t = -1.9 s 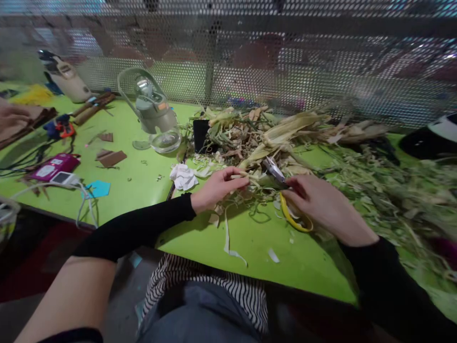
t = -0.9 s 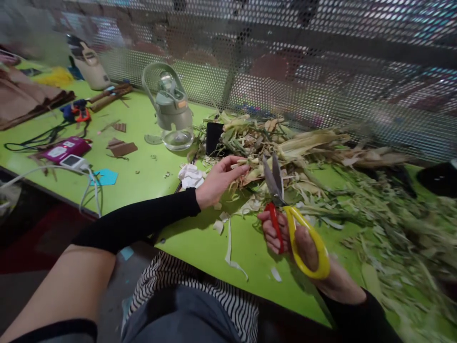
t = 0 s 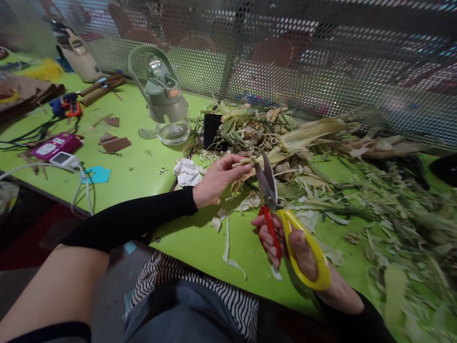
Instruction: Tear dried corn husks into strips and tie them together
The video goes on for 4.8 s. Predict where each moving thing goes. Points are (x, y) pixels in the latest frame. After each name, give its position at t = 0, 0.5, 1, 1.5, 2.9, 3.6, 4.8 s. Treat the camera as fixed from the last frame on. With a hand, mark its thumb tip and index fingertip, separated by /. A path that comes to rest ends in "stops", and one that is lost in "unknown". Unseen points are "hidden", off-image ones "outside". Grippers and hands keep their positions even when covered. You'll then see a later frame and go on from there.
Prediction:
scissors with red and yellow handles: (276, 211) (277, 213) (293, 211) (281, 219) (286, 215) (280, 217) (276, 218)
small tied bundle of husk strips: (248, 162) (250, 164) (257, 170) (248, 164) stops
right hand: (293, 230)/(255, 223) (274, 215)/(262, 230) (307, 232)/(271, 225) (312, 243)/(259, 236) (306, 236)/(264, 231) (294, 238)/(260, 233) (276, 231)/(262, 235)

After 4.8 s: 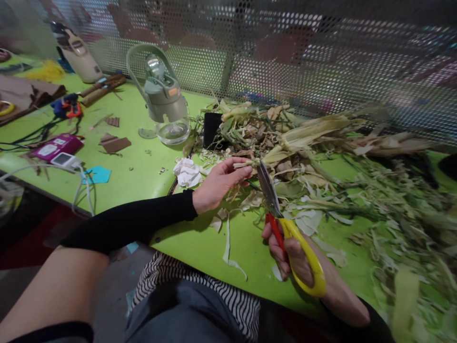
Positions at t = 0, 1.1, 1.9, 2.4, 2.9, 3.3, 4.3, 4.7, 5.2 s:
scissors with red and yellow handles: (277, 218) (278, 224) (277, 224) (277, 225) (290, 226) (302, 226) (329, 203) (336, 210) (336, 210)
small tied bundle of husk strips: (248, 164) (247, 165) (248, 169) (247, 171) (247, 171) (250, 163) (273, 171) (282, 173) (286, 179)
left hand: (252, 167)/(249, 163) (252, 168)/(248, 164) (252, 172)/(250, 166) (248, 174)/(250, 165) (253, 169)/(250, 164) (254, 165)/(250, 161) (275, 163)/(261, 159) (300, 162)/(285, 154) (303, 165)/(288, 174)
right hand: (277, 231)/(263, 235) (295, 245)/(259, 243) (274, 242)/(264, 247) (308, 255)/(264, 247) unknown

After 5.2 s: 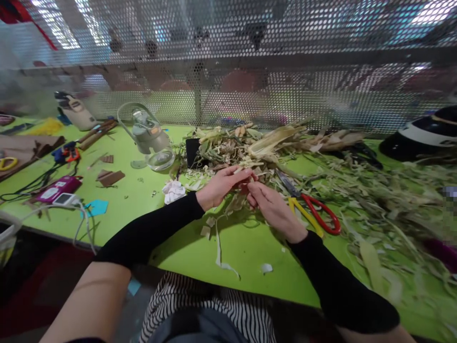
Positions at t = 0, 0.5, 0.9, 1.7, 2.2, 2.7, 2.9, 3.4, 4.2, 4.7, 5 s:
small tied bundle of husk strips: (251, 181) (253, 182) (254, 179) (271, 180) (308, 173) (339, 155) (350, 152) (303, 138) (232, 138) hidden hidden
left hand: (256, 168)/(252, 177) (258, 180)/(251, 184) (252, 174)/(246, 187) (283, 183)/(271, 190) (288, 272)/(280, 286) (253, 272)/(250, 282) (251, 286)/(252, 291) (253, 287)/(256, 292) (251, 282)/(256, 288) (253, 218)/(255, 222) (256, 142)/(260, 145)
right hand: (244, 181)/(251, 200) (255, 176)/(255, 181) (257, 178)/(260, 188) (269, 170)/(265, 179) (314, 155)/(299, 161) (328, 144)/(325, 146) (343, 135)/(341, 136) (296, 142)/(305, 141) (230, 138)/(232, 138) (285, 166)/(286, 169) (269, 159)/(268, 159)

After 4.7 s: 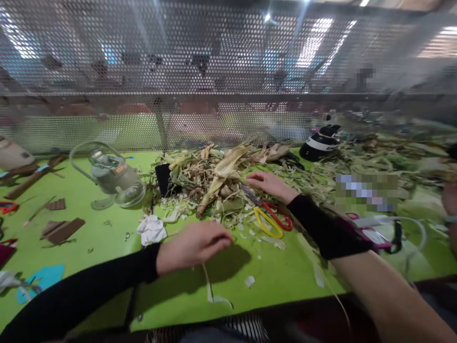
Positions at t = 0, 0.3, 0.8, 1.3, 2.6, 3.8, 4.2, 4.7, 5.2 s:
whole dried corn husk with stem: (225, 170) (224, 170) (227, 170) (221, 185) hidden hidden hidden hidden hidden
broad pale corn husk leaf: hidden hidden hidden (233, 144) (263, 171) (239, 160) (237, 162) (256, 164) (255, 171)
left hand: (228, 239)/(230, 240) (218, 164)/(222, 165) (224, 158)/(225, 160) (219, 152)/(219, 154) (256, 177)/(245, 188) (234, 153)/(231, 161) (231, 153)/(229, 158) (217, 144)/(225, 151) (232, 163)/(228, 149)
right hand: (244, 180)/(245, 182) (231, 175)/(231, 173) (233, 169)/(232, 166) (232, 169)/(242, 150) unknown

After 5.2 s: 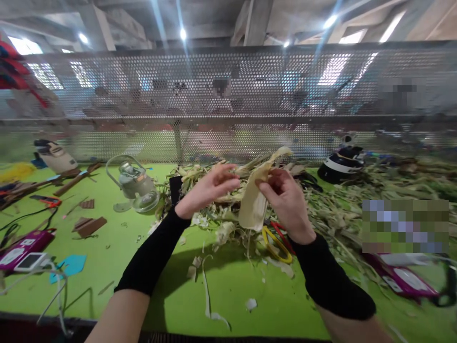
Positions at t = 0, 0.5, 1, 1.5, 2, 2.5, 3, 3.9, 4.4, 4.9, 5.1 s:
broad pale corn husk leaf: (257, 189) (237, 179) (239, 179) (235, 178) (244, 166) (227, 156) (232, 164) (239, 209) (240, 199) (233, 185) (251, 169)
left hand: (234, 179)/(233, 166) (237, 176)/(233, 182) (233, 175)/(231, 174) (225, 162)/(225, 171) (236, 171)/(234, 178) (244, 182)/(239, 183) (243, 179)/(241, 179) (233, 170)/(232, 180) (223, 164)/(218, 171) (211, 155)/(212, 162) (253, 189)/(246, 191)
right hand: (254, 180)/(261, 174) (257, 176)/(251, 180) (237, 190)/(243, 198) (251, 183)/(251, 196) (259, 174)/(259, 187) (242, 187)/(244, 194) (241, 185)/(245, 191) (237, 189)/(246, 204) (236, 194)/(242, 203) (240, 203)/(247, 210) (248, 198)/(253, 200)

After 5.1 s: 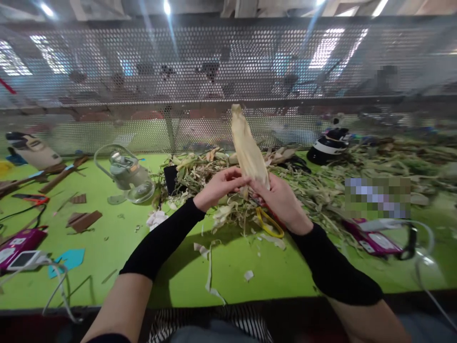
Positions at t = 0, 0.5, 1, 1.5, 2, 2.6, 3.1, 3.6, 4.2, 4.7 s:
broad pale corn husk leaf: (248, 152) (242, 163) (239, 157) (244, 160) (249, 173) (243, 173) (236, 165) (244, 175) (243, 180) (239, 181)
narrow corn husk strip: hidden hidden hidden (223, 160) (210, 180) hidden hidden hidden hidden hidden
left hand: (251, 172)/(243, 175) (242, 170)/(240, 173) (228, 160)/(231, 166) (234, 162)/(232, 159) (211, 142)/(217, 151) (243, 169)/(240, 174) (229, 158)/(227, 170) (239, 167)/(233, 178) (242, 168)/(235, 176) (235, 160)/(230, 170)
right hand: (246, 180)/(250, 183) (242, 172)/(245, 177) (243, 157)/(243, 164) (244, 157)/(244, 162) (246, 159)/(247, 166) (242, 159)/(245, 162) (238, 160)/(237, 166) (245, 157)/(249, 166) (239, 163)/(244, 170) (240, 162)/(238, 173)

